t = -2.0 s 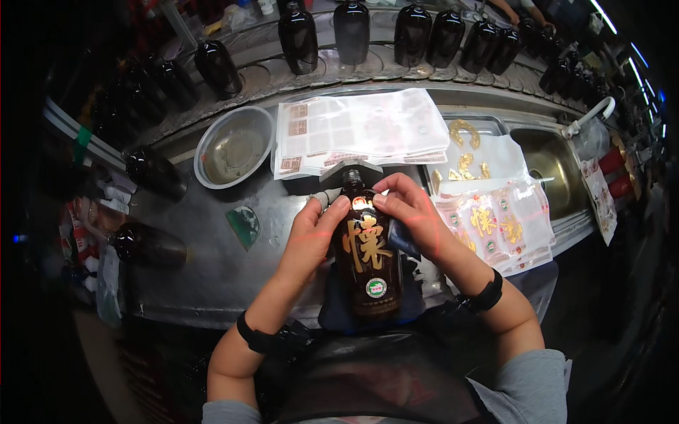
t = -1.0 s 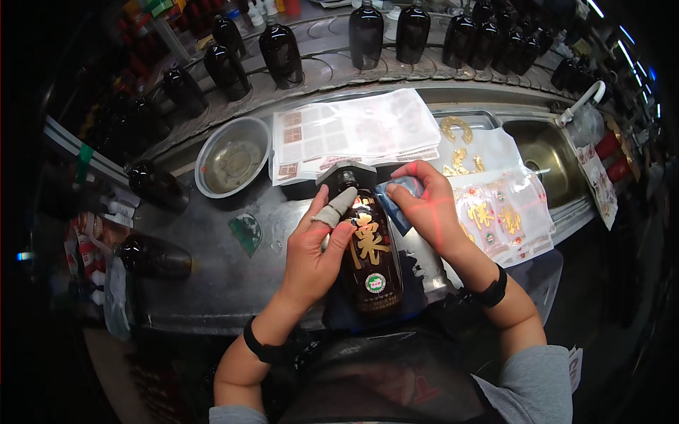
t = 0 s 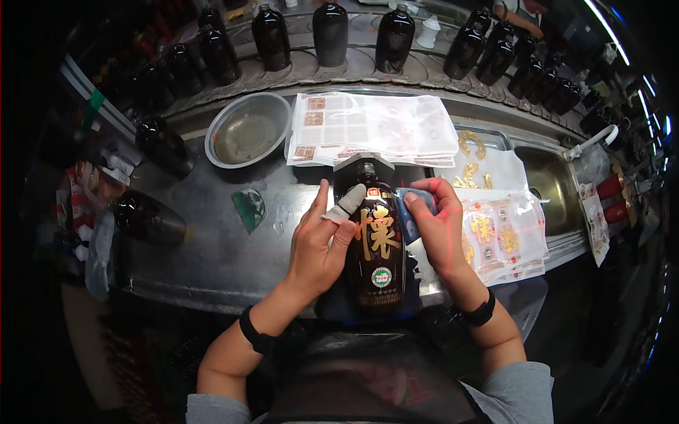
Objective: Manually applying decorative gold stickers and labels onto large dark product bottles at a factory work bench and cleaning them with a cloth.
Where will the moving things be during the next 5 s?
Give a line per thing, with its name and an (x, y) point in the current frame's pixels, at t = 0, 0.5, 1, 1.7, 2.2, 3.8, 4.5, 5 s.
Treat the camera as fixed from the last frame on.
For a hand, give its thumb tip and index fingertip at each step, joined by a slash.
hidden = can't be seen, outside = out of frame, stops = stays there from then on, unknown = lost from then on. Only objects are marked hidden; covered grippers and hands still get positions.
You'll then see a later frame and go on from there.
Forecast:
blue scraper card: (412, 212) (429, 215) (404, 197) (426, 206) (427, 219) (404, 206) (391, 287) (410, 289)
left hand: (354, 224)/(356, 210) (354, 203)/(353, 184) (353, 192)/(354, 209) (378, 213)/(383, 186) (379, 232)/(388, 209) (343, 225)/(343, 197) (360, 240)/(343, 194) (360, 290)/(335, 234)
right hand: (408, 196)/(413, 188) (426, 200)/(437, 180) (397, 196)/(404, 174) (424, 194)/(433, 179) (424, 208)/(431, 192) (405, 218)/(412, 196) (411, 298)/(395, 292) (408, 282)/(419, 266)

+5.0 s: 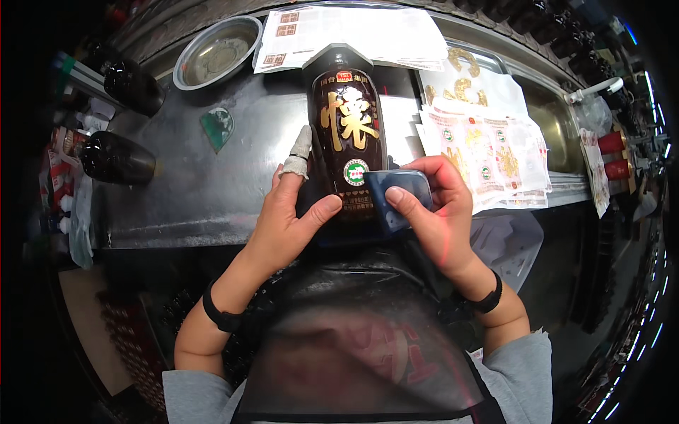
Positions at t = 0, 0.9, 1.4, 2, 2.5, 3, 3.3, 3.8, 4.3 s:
dark bottle with large gold character: (347, 132) (345, 134) (338, 133) (338, 134) (341, 130) (335, 132) (334, 131) (334, 131) (330, 135)
blue scraper card: (397, 197) (397, 211) (362, 208) (398, 139) (380, 214) (393, 169) (383, 102) (379, 68) (401, 127)
left hand: (337, 200)/(306, 138) (341, 221)/(318, 152) (332, 216)/(318, 153) (332, 222)/(318, 155) (328, 223)/(311, 155) (342, 209)/(336, 150) (338, 163)/(330, 110) (331, 138)/(304, 79) (345, 215)/(311, 119)
right hand: (394, 189)/(407, 170) (389, 211)/(387, 197) (372, 230)/(357, 205) (384, 159)/(384, 145) (371, 208)/(375, 192) (381, 174)/(390, 163) (371, 106)/(380, 94) (368, 64)/(378, 56) (392, 111)/(403, 105)

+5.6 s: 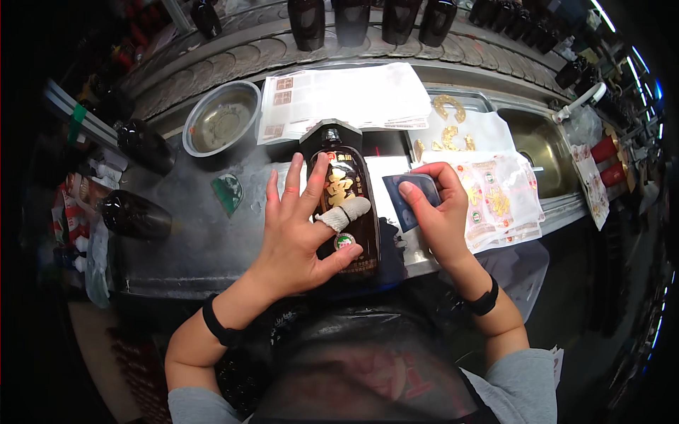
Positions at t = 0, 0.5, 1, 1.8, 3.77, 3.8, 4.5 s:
dark bottle with large gold character: (342, 207) (342, 207) (340, 210) (334, 211) (343, 203) (343, 204) (315, 212)
blue scraper card: (410, 198) (411, 215) (370, 206) (393, 200) (406, 232) (394, 240) hidden
left hand: (354, 245)/(360, 207) (356, 254)/(360, 216) (317, 195)/(323, 161) (315, 243)/(308, 199) (345, 287)/(320, 233) (347, 283)/(319, 228) (275, 208)/(271, 185)
right hand: (403, 184)/(413, 175) (406, 202)/(414, 191) (361, 207)/(370, 183) (388, 201)/(389, 178) (395, 226)/(408, 217) (390, 231)/(402, 221) (407, 240)/(413, 214)

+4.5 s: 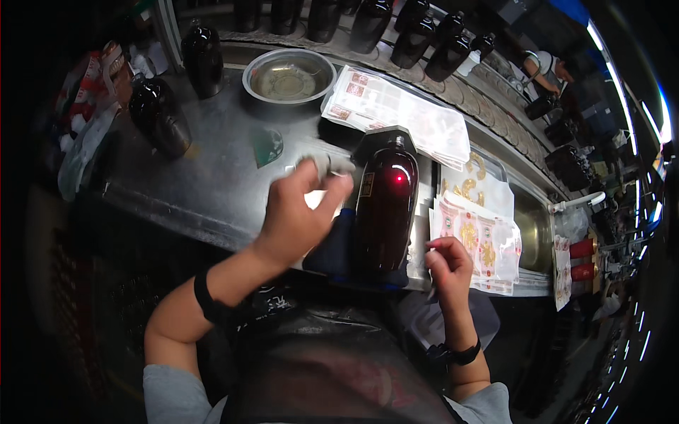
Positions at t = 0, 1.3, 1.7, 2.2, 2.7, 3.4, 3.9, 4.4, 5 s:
dark bottle with large gold character: (386, 207) (174, 378) (221, 382) (210, 378) hidden hidden hidden hidden hidden
blue scraper card: hidden hidden hidden (321, 222) (313, 238) hidden hidden hidden hidden
plain dark bottle: (160, 119) (160, 119) (160, 119) (160, 119) (160, 119) (160, 119) (179, 127) (375, 183) (370, 172)
left hand: (352, 188)/(353, 167) (172, 372)/(168, 378) (213, 381)/(212, 385) (207, 375)/(207, 378) (182, 370)/(180, 372) (161, 105)/(119, 103) (173, 99)/(154, 94) (393, 130)/(378, 134) (385, 148)/(370, 133)
right hand: (426, 258)/(434, 240) (286, 260)/(243, 197) (288, 237)/(254, 191) (319, 224)/(284, 183) (314, 241)/(289, 194) (391, 231)/(377, 197) (398, 209)/(392, 177) (377, 242)/(410, 169) (383, 232)/(395, 173)

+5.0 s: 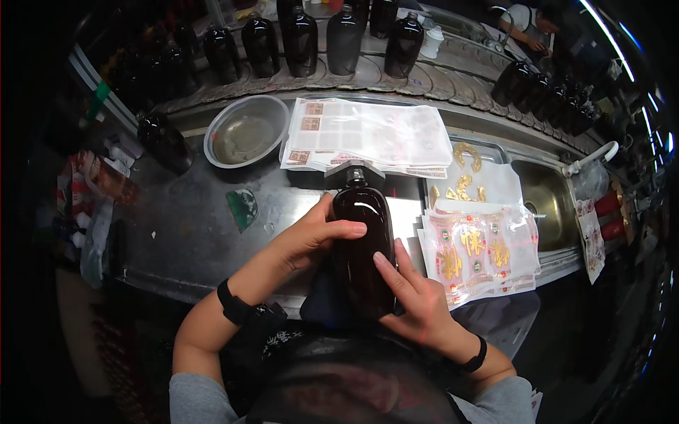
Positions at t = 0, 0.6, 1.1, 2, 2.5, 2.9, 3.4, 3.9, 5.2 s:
blue scraper card: hidden (395, 165) (396, 170) (449, 165) (413, 247) hidden hidden hidden hidden
plain dark bottle: (364, 246) (358, 245) (351, 247) (340, 245) (334, 238) (332, 233) (331, 233) (329, 228) (322, 223)
square gold and red sticker: (310, 124) (310, 124) (347, 130) (438, 138) (377, 207) (319, 235) (320, 222) (318, 217) (309, 210)
left hand: (365, 228)/(359, 199) (371, 257)/(337, 191) (361, 259)/(329, 196) (346, 251)/(321, 197) (333, 242)/(316, 198) (317, 229)/(317, 194) (315, 211)/(313, 192) (318, 220)/(308, 190) (307, 216)/(301, 185)
right hand: (382, 314)/(381, 256) (365, 139)/(346, 118) (369, 143)/(356, 136) (443, 135)/(449, 138) (392, 204)/(402, 209) (338, 232)/(350, 234) (330, 216)/(346, 214) (325, 226)/(357, 208) (319, 220)/(346, 202)

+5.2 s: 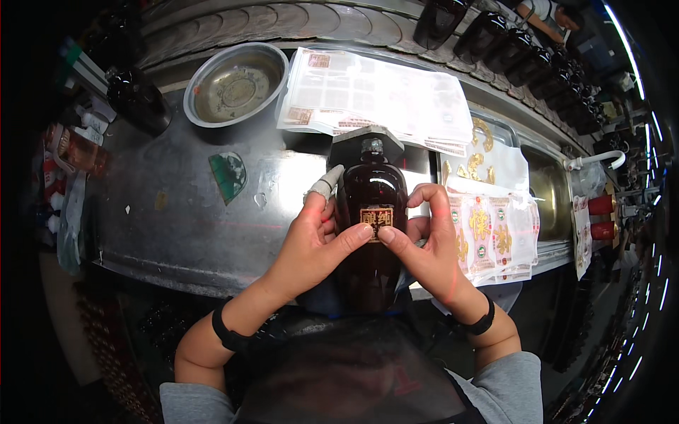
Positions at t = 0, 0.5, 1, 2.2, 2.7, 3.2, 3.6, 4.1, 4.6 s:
plain dark bottle: (372, 225) (369, 224) (365, 221) (358, 216) (359, 216) (360, 220) (361, 219) (356, 224) (354, 222)
square gold and red sticker: (377, 223) (373, 221) (368, 220) (362, 215) (363, 214) (366, 216) (368, 215) (356, 211) (349, 208)
left hand: (369, 227)/(342, 170) (363, 222)/(338, 170) (359, 220)/(336, 169) (353, 214)/(329, 165) (355, 218)/(331, 165) (356, 222)/(335, 166) (358, 221)/(336, 167) (349, 220)/(330, 165) (341, 221)/(330, 170)
right hand: (381, 231)/(410, 204) (375, 228)/(407, 202) (374, 223)/(402, 201) (367, 218)/(396, 198) (371, 216)/(397, 198) (373, 219)/(398, 198) (373, 220)/(400, 198) (368, 217)/(395, 199) (416, 194)/(420, 178)

